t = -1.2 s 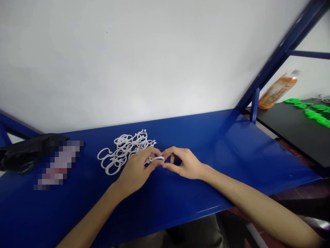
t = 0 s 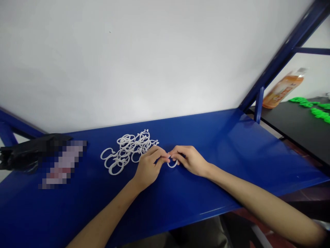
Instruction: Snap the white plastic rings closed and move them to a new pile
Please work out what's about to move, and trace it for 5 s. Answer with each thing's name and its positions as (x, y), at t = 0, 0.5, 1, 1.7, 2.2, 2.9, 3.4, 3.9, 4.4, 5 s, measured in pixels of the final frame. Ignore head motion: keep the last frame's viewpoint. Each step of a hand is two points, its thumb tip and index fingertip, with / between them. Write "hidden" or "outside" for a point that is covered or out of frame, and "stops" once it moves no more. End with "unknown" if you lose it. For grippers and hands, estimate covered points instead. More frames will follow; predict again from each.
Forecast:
white plastic ring: (172, 161) (173, 161) (199, 133) stops
white plastic ring: hidden hidden hidden (159, 153) (165, 155) (169, 156) (173, 152) (172, 156) (176, 167) (171, 158)
left hand: (167, 154)/(168, 159) (168, 155)/(168, 159) (146, 141)/(149, 139) (159, 149)/(163, 148) (165, 154)/(167, 144) (162, 151)/(166, 150) (165, 152)/(169, 149) (169, 155)/(170, 150) (170, 157)/(169, 162) (167, 154)/(169, 151)
right hand: (172, 154)/(169, 158) (173, 155)/(169, 159) (199, 129)/(198, 125) (168, 159)/(164, 148) (167, 158)/(168, 158) (173, 148)/(170, 151) (170, 157)/(169, 149) (174, 151)/(171, 150) (171, 162)/(171, 168) (172, 154)/(174, 156)

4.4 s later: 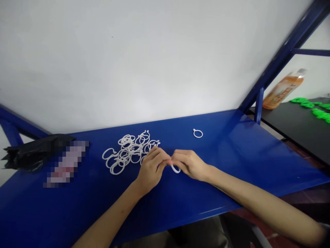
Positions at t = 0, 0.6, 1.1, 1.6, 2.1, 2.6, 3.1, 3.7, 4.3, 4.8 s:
white plastic ring: (176, 167) (171, 158) (171, 159) (172, 168) (193, 130) stops
white plastic ring: hidden hidden hidden hidden (158, 164) (166, 159) (169, 153) (173, 156) (174, 160) (199, 132)
left hand: (170, 157)/(169, 162) (168, 154)/(169, 151) (167, 153)/(168, 146) (169, 157)/(169, 162) (157, 158)/(163, 153) (164, 152)/(165, 152) (165, 151)/(166, 147) (168, 153)/(168, 153) (167, 154)/(165, 149) (154, 148)/(154, 145)
right hand: (171, 162)/(171, 168) (172, 154)/(174, 157) (173, 153)/(176, 157) (172, 161)/(170, 164) (196, 127)/(194, 126) (173, 154)/(172, 146) (172, 154)/(173, 153) (174, 153)/(169, 148) (173, 156)/(169, 158) (196, 127)/(197, 122)

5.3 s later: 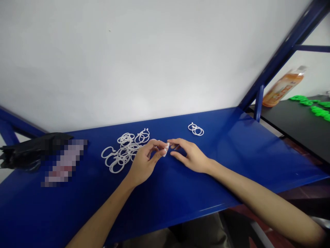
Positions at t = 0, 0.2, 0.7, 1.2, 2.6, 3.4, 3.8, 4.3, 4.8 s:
white plastic ring: (165, 149) (170, 154) (172, 159) (188, 132) (186, 129) stops
white plastic ring: hidden hidden (155, 143) (154, 144) (173, 155) (193, 131) (199, 131) stops
white plastic ring: hidden hidden hidden hidden hidden (143, 166) (161, 155) (163, 152) (168, 147)
left hand: (165, 149)/(166, 147) (166, 149)/(168, 147) (163, 150)/(166, 152) (162, 149)/(158, 142) (166, 150)/(163, 147) (148, 153)/(149, 154) (160, 150)/(161, 146) (163, 148)/(164, 148) (164, 144)/(164, 143)
right hand: (172, 153)/(167, 142) (173, 151)/(173, 149) (172, 155)/(173, 159) (188, 128)/(184, 127) (174, 152)/(170, 152) (184, 134)/(182, 128) (172, 154)/(167, 143) (172, 155)/(168, 146) (171, 155)/(168, 153)

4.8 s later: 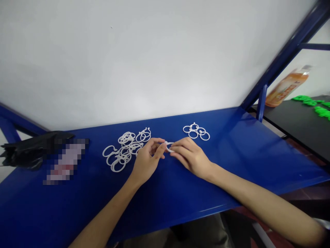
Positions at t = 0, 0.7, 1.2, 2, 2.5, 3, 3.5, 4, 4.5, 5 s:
white plastic ring: (170, 147) (175, 159) (183, 140) hidden hidden hidden hidden hidden hidden hidden
white plastic ring: hidden hidden hidden (148, 165) (173, 161) (174, 160) (173, 156) (196, 130) hidden hidden
left hand: (166, 143)/(166, 143) (167, 152)/(170, 155) (153, 153)/(161, 148) (151, 158)/(157, 157) (169, 157)/(169, 156) (167, 153)/(168, 153) (164, 151)/(166, 151) (147, 144)/(147, 143) (172, 160)/(173, 160) (171, 158)/(172, 160)
right hand: (173, 155)/(170, 153) (174, 154)/(173, 157) (183, 135)/(180, 135) (177, 146)/(173, 142) (170, 158)/(165, 153) (172, 155)/(176, 158) (174, 153)/(171, 154) (194, 127)/(192, 123) (173, 152)/(168, 144) (172, 151)/(171, 141)

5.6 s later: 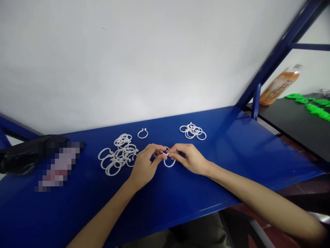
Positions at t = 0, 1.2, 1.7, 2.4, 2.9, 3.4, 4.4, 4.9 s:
white plastic ring: hidden (171, 153) (170, 158) (168, 167) (194, 126) hidden hidden hidden
white plastic ring: (143, 134) (143, 134) (143, 134) (143, 134) (146, 142) (165, 148) (169, 153) (172, 164)
left hand: (166, 153)/(165, 151) (163, 158)/(168, 160) (162, 154)/(166, 151) (163, 154)/(165, 156) (155, 149)/(153, 141) (165, 157)/(168, 160) (169, 155)/(168, 157) (171, 158)/(167, 156)
right hand: (170, 154)/(168, 157) (172, 150)/(166, 142) (169, 156)/(169, 154) (169, 164)/(167, 166) (194, 124)/(192, 123) (174, 142)/(170, 147) (170, 151)/(170, 152) (170, 152)/(169, 153)

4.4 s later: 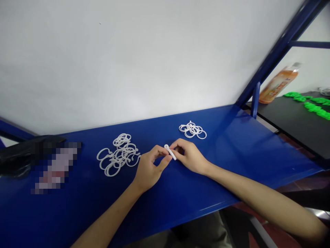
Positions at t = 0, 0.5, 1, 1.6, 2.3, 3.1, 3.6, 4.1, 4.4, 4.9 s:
white plastic ring: (170, 152) (173, 164) (170, 157) (172, 159) (195, 127) (195, 143) stops
white plastic ring: hidden hidden hidden hidden (133, 157) (162, 152) (167, 152) (166, 165) (167, 164) (172, 158)
left hand: (170, 154)/(168, 156) (171, 157)/(167, 156) (165, 155)/(163, 154) (166, 152)/(166, 153) (130, 152)/(136, 146) (166, 153)/(158, 141) (163, 150)/(159, 149) (161, 150)/(163, 154) (166, 156)/(163, 154) (165, 156)/(162, 155)
right hand: (170, 150)/(170, 152) (170, 152)/(169, 152) (167, 156)/(164, 152) (171, 154)/(168, 156) (193, 125)/(190, 121) (163, 172)/(165, 152) (172, 148)/(167, 144) (168, 160)/(169, 161) (168, 158)/(171, 161) (172, 152)/(168, 153)

